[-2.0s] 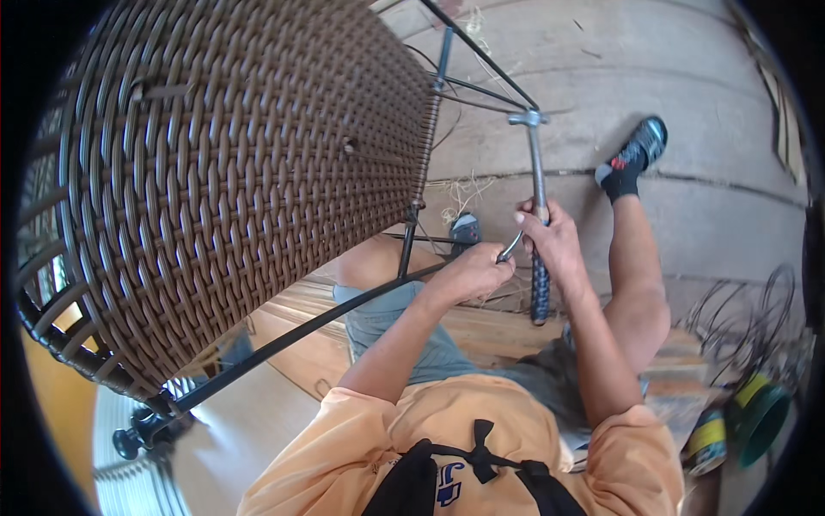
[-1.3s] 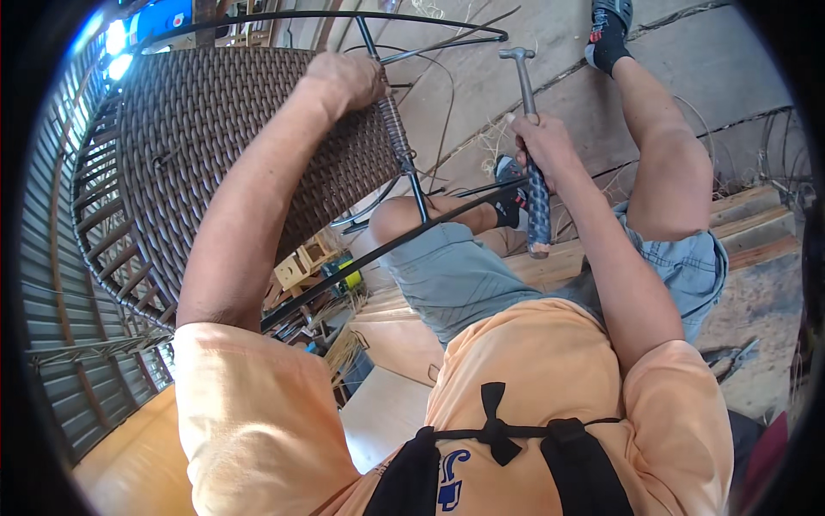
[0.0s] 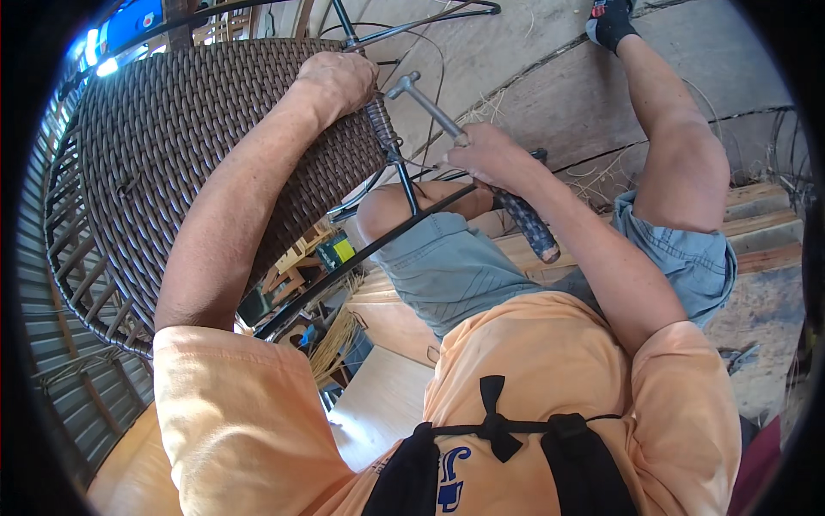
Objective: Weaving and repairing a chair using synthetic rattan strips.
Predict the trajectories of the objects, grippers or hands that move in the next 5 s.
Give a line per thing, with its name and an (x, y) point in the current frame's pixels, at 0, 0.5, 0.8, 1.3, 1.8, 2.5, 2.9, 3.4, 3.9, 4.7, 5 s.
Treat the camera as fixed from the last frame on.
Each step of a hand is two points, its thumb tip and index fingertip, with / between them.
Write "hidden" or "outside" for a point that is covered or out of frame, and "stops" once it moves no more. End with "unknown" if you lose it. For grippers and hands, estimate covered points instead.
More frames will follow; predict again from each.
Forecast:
metal-framed chair with brown woven back: (245, 168) (256, 160) (256, 160) (256, 160) (256, 160) (256, 160) (256, 160) (241, 200) (271, 173) (287, 179) (290, 175)
hammer with wrapped handle: (474, 157) (428, 99) (418, 97) (414, 94) (495, 112) (759, 285) hidden hidden hidden hidden hidden
curved metal weaving tool with dark handle: hidden (235, 34) (235, 95) (245, 103) (359, 45) (599, 187) (631, 281) (519, 182) (444, 165) (434, 154) (425, 145)
left hand: (369, 90)/(359, 84) (231, 2)/(247, 17) (203, 57)/(215, 69) (213, 63)/(228, 71) (381, 46)/(364, 50) (592, 213)/(596, 186) (601, 293)/(610, 253) (323, 250)/(333, 249) (371, 177)/(359, 161) (378, 182)/(371, 165) (377, 181)/(369, 163)
right hand: (447, 157)/(464, 161) (405, 108)/(432, 102) (394, 110)/(422, 103) (393, 108)/(419, 102) (465, 88)/(479, 99) (743, 291)/(752, 289) (676, 286)/(665, 255) (496, 144)/(503, 160) (412, 140)/(419, 148) (428, 149)/(441, 151) (417, 143)/(425, 141)

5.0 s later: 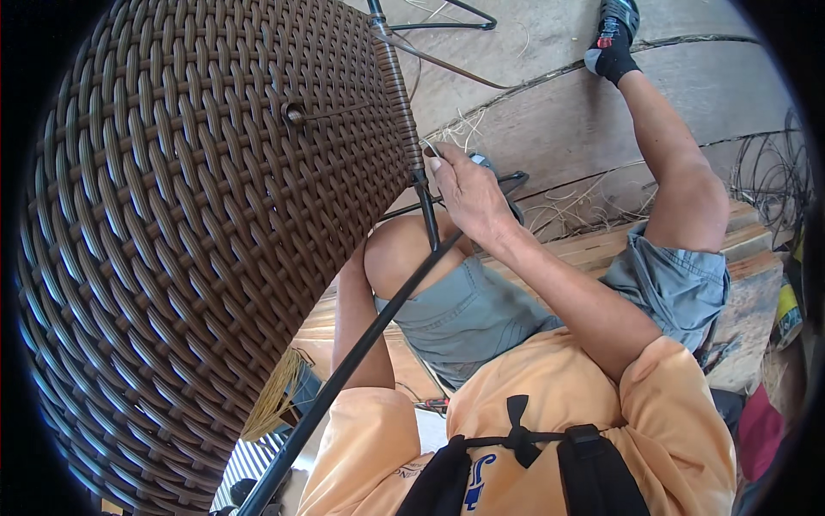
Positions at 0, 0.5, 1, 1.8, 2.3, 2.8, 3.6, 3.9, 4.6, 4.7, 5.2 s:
curved metal weaving tool with dark handle: (442, 163) (441, 160) (446, 158) (446, 158) (447, 152) (456, 151) (441, 151) (428, 155) hidden hidden hidden
left hand: (337, 203)/(331, 182) (339, 203)/(328, 183) (344, 201)/(331, 184) (344, 202)/(327, 185) (345, 203)/(330, 186) (346, 203)/(329, 187) (347, 201)/(331, 183) (347, 196)/(332, 179) (354, 175)/(337, 156) stops
right hand: (438, 159)/(438, 157) (441, 159)/(435, 155) (448, 155)/(444, 155) (444, 153)/(445, 156) (443, 150)/(450, 148) (447, 153)/(450, 155) (440, 152)/(444, 153) (440, 156)/(444, 154) (440, 155)/(444, 142) (437, 154)/(440, 143) (413, 129)/(421, 125)

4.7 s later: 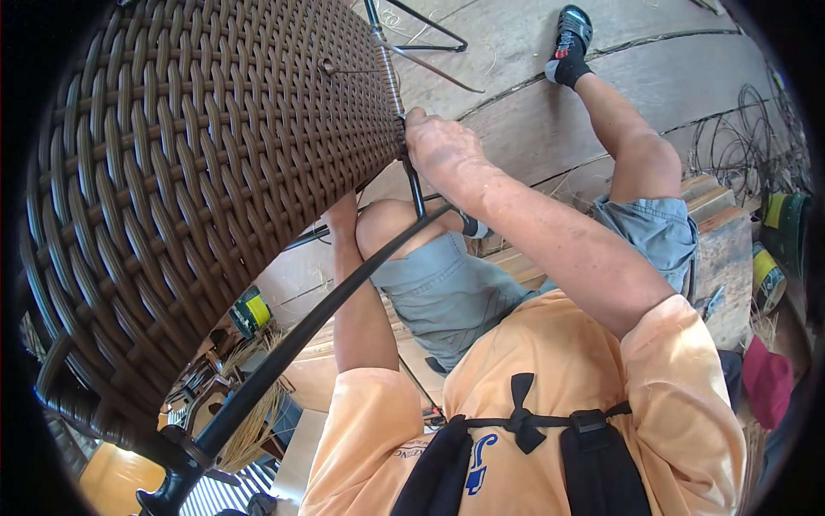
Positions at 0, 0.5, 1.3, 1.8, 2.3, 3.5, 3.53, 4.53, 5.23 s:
metal-framed chair with brown woven back: (247, 148) (247, 155) (243, 172) (247, 161) (249, 163) (254, 176) (250, 180) (246, 182) (234, 191)
curved metal weaving tool with dark handle: hidden hidden (452, 122) (426, 125) (423, 131) (425, 105) (419, 107) (461, 116) (438, 145)
left hand: (342, 165)/(328, 146) (340, 169)/(325, 150) (337, 171)/(319, 155) (349, 173)/(333, 154) (345, 171)/(331, 153) (347, 198)/(339, 186) (347, 198)/(339, 186) (338, 179)/(326, 168) (341, 162)/(331, 155)
right hand: (420, 137)/(422, 129) (400, 117)/(406, 117) (425, 130)/(431, 136) (426, 133)/(420, 117) (420, 139)/(420, 122) (440, 110)/(440, 109) (438, 110)/(438, 109) (417, 104)/(428, 117) (411, 103)/(407, 124)

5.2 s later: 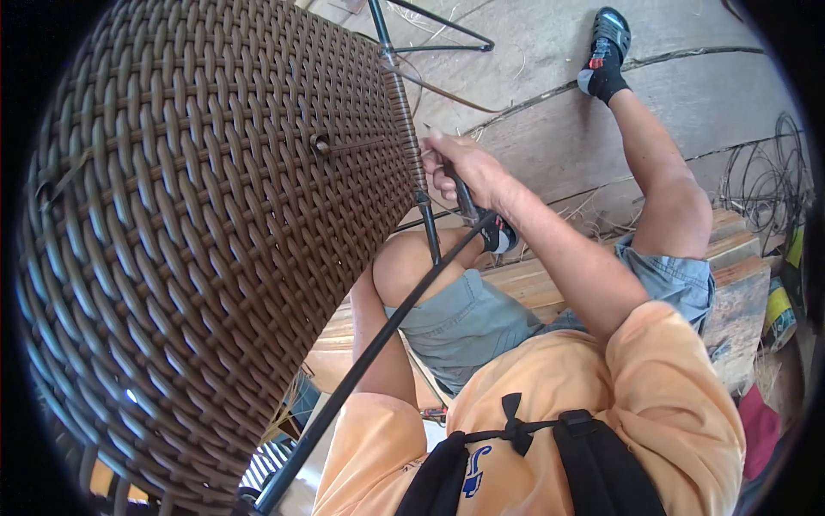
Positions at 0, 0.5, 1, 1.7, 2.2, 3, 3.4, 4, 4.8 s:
metal-framed chair with brown woven back: (251, 206) (291, 209) (319, 139) (407, 62) (304, 201) (251, 78) (267, 68) (274, 106) (305, 167)
curved metal weaving tool with dark handle: (456, 181) (457, 178) (584, 207) hidden hidden hidden hidden hidden hidden
long brown synthetic rattan strip: hidden hidden hidden (346, 319) (346, 319) (346, 319) (346, 319) (346, 319) (529, 205)
left hand: (359, 175)/(349, 166) (319, 202)/(310, 201) (318, 181)/(313, 183) (297, 230)/(293, 236) (290, 211)/(297, 218) (298, 181)/(313, 186) (313, 185)/(329, 187) (516, 186)/(539, 182) (524, 298)/(522, 289)
right hand: (429, 134)/(425, 155) (428, 147)/(433, 160) (560, 159)/(557, 169) (751, 289)/(771, 275) (307, 475)/(285, 419) unknown

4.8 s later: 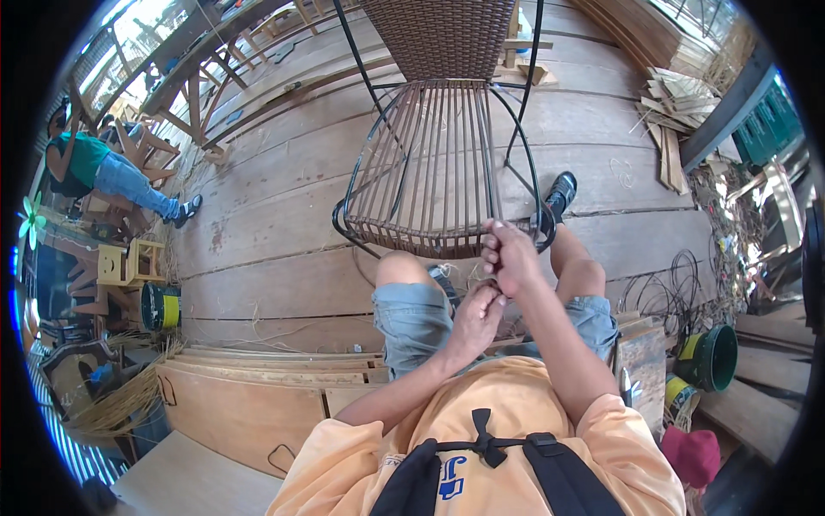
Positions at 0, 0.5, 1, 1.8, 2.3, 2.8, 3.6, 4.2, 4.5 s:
metal-framed chair with brown woven back: (441, 123) (441, 123) (441, 123) (460, 132) (455, 133) (461, 150) (463, 132) (465, 111) (471, 105)
long brown synthetic rattan strip: (487, 273) (504, 255) (507, 261) (499, 273) (500, 280) (500, 289) (491, 278) (490, 272) (484, 257)
left hand: (501, 301)/(498, 296) (483, 257)/(490, 267) (496, 259)/(505, 268) (496, 259)/(503, 259) (489, 261)/(502, 257) (488, 265)/(500, 257) (489, 251)/(500, 243) (493, 237)/(503, 236) (497, 231)/(498, 209)
right hand: (495, 223)/(487, 225) (516, 246)/(505, 250) (517, 256)/(506, 264) (507, 260)/(498, 271) (495, 243)/(493, 246) (502, 264)/(500, 255) (510, 251)/(501, 237) (507, 241)/(492, 232) (517, 222)/(505, 211)

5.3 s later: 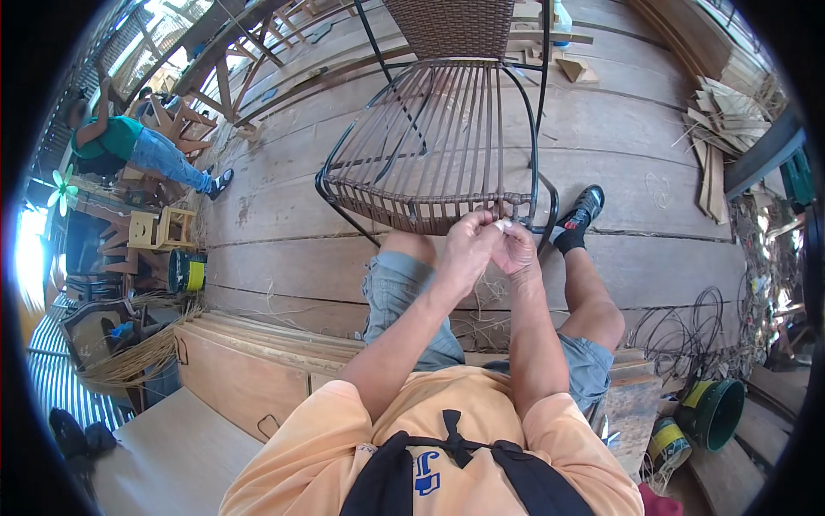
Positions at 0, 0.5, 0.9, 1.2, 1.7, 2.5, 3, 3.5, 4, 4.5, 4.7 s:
metal-framed chair with brown woven back: (445, 110) (445, 116) (445, 116) (445, 116) (470, 110) (479, 122) (490, 129) (478, 113) (483, 118) (488, 126) (474, 130)
long brown synthetic rattan strip: (496, 224) (405, 279) (342, 365) (358, 430) (487, 358) (497, 359) (480, 399) (559, 357) (582, 345) (573, 365) (539, 406)
left hand: (499, 226)/(500, 223) (384, 371)/(393, 352) unknown
right hand: (507, 224)/(492, 212) (484, 241)/(469, 242) (468, 243)/(464, 248) (477, 252)/(479, 262) (527, 252)/(515, 265) (538, 273)/(522, 276) (538, 281)/(526, 291) (605, 222)/(592, 231) (557, 141)/(556, 149) (548, 161)/(552, 165) (572, 143)/(586, 159)

